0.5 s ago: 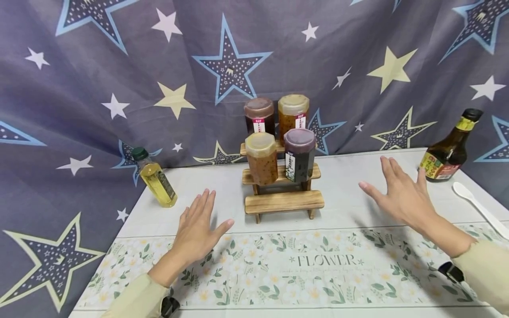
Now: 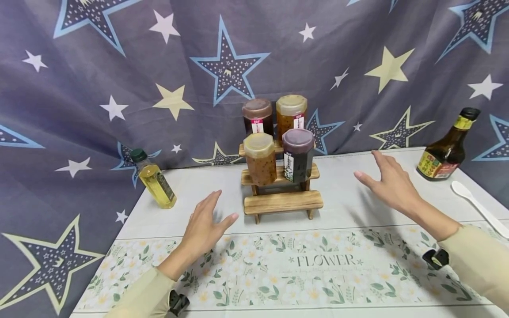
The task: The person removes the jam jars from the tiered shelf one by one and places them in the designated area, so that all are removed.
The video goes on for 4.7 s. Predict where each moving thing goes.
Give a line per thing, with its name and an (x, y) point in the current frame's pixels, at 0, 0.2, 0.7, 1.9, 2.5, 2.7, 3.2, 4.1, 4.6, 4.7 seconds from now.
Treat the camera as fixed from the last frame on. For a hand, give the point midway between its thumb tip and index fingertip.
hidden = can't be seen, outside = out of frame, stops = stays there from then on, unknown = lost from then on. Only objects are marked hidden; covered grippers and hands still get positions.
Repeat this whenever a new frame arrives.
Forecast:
left hand: (224, 201) (225, 202) (233, 206) (246, 207) stops
right hand: (359, 159) (353, 155) (342, 146) (329, 122) (325, 113) (320, 107) (299, 100) (282, 105) (285, 104) (289, 101)

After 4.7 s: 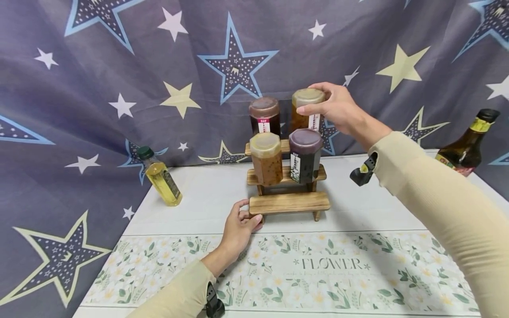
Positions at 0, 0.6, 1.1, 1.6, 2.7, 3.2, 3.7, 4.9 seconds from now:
amber jam jar with pink-white label: (307, 111) (342, 115) (365, 127) (367, 148) (364, 167) (363, 170) (364, 170) (360, 173)
right hand: (297, 100) (331, 98) (353, 110) (357, 132) (352, 152) (352, 158) (354, 158) (347, 120)

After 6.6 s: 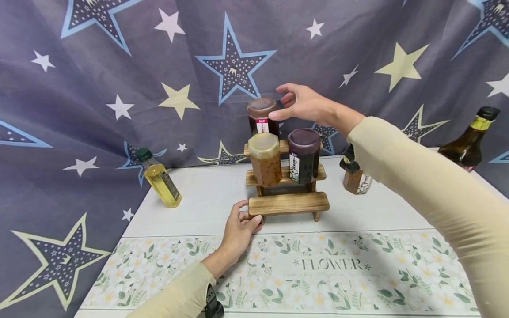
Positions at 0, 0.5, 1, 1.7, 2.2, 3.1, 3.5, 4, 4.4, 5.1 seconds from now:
dark red jam jar: (263, 117) (264, 117) (264, 117) (282, 106) (317, 92) (386, 111) (402, 124) (408, 143) (407, 156) (401, 169)
right hand: (269, 102) (254, 109) (252, 111) (273, 92) (309, 79) (383, 98) (399, 112) (405, 131) (401, 145) (395, 159)

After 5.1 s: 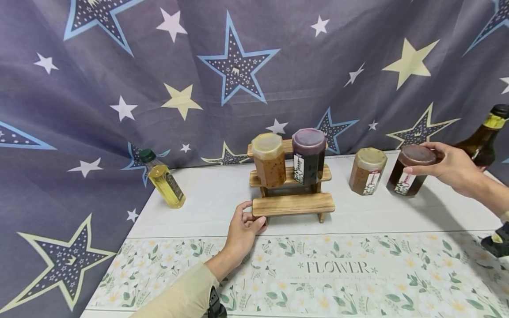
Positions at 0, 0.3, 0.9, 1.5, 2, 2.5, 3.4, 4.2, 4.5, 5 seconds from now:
dark purple jam jar: (309, 155) (309, 155) (309, 155) (309, 155) (309, 155) (309, 155) (308, 156) (312, 158) (324, 155) (349, 156)
right hand: (403, 159) (403, 162) (406, 158) (397, 127) (362, 126) (322, 136) (299, 145) (304, 146) (316, 143) (344, 142)

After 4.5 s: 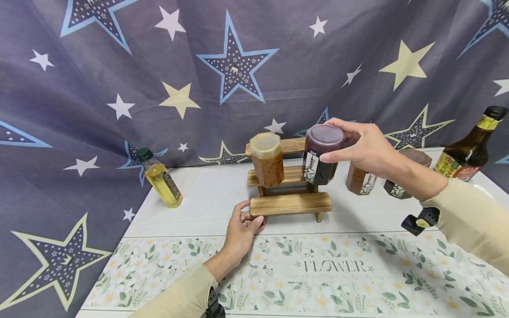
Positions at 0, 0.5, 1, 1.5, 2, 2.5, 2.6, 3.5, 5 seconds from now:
dark purple jam jar: (322, 155) (347, 156) (369, 164) (384, 180) (386, 195) (387, 198) (387, 198) (395, 181) (395, 181)
right hand: (315, 142) (341, 142) (365, 151) (380, 166) (384, 181) (386, 185) (386, 185) (386, 185) (294, 153)

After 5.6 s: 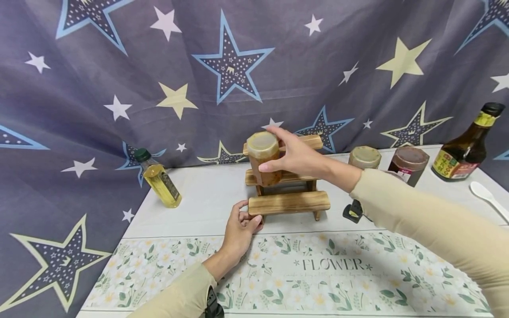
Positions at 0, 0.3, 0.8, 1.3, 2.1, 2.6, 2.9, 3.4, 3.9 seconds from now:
orange jam jar with yellow lid: (265, 159) (264, 159) (265, 159) (276, 165) (362, 131) (416, 134) (439, 144) (447, 175) (431, 196)
right hand: (257, 146) (252, 146) (253, 146) (264, 155) (351, 121) (405, 122) (426, 134) (435, 162) (427, 178)

